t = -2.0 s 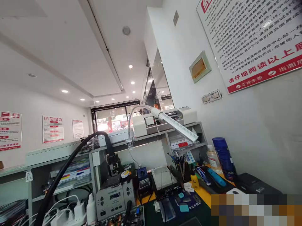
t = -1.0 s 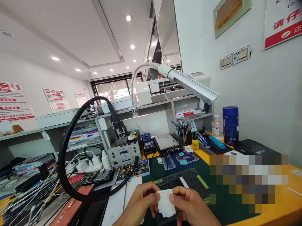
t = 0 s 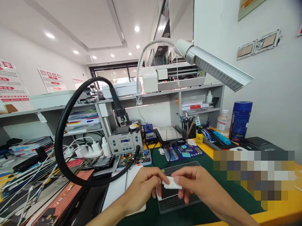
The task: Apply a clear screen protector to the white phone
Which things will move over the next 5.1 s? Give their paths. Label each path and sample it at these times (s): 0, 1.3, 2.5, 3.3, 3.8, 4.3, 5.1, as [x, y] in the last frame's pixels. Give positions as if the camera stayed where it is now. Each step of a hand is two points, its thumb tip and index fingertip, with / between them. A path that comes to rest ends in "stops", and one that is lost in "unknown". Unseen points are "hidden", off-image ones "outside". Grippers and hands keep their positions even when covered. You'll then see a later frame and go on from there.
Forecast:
white cleaning wipe: [172, 183] [186, 177] [157, 191] [183, 174] [174, 169] [156, 175] [164, 183]
left hand: [159, 181]/[167, 186] [149, 180]/[155, 183] [147, 188]/[156, 181] [147, 187]/[156, 183] [146, 188]/[154, 186] [145, 188]/[154, 185] [147, 189]/[159, 176]
right hand: [172, 175]/[169, 179] [193, 182]/[185, 180] [161, 206]/[157, 193] [187, 191]/[183, 179] [175, 181]/[173, 172] [153, 193]/[153, 183] unknown

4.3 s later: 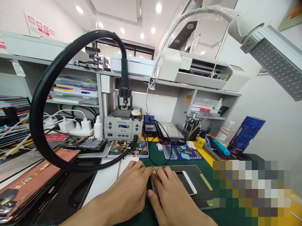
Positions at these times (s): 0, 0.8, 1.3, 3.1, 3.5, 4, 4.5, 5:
white cleaning wipe: [155, 172] [164, 183] [170, 190] hidden [194, 185] [187, 171] stops
left hand: [143, 185]/[152, 184] [144, 187]/[159, 175] [150, 195]/[159, 176] [150, 197]/[159, 176] [153, 198]/[160, 175] unknown

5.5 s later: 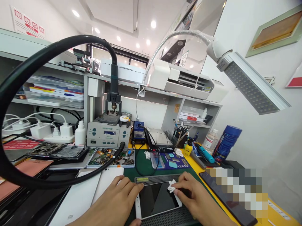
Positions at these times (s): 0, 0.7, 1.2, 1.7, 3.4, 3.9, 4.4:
white cleaning wipe: [172, 186] [169, 186] [158, 184] hidden hidden [172, 192] [167, 181]
left hand: [134, 219]/[144, 188] [136, 218]/[144, 186] [135, 220]/[141, 182] [133, 213]/[139, 185] [126, 217]/[141, 184] [136, 211]/[141, 184] [137, 214]/[140, 182]
right hand: [174, 186]/[172, 192] [173, 197]/[167, 185] [161, 199]/[156, 184] [130, 209]/[129, 189] unknown

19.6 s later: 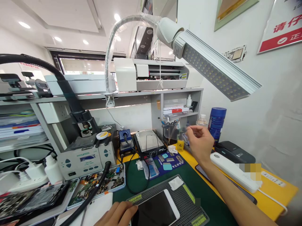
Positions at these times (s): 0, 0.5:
clear screen protector: [176, 132] [136, 173]
right hand: [189, 128]/[189, 128] [158, 193]/[150, 198]

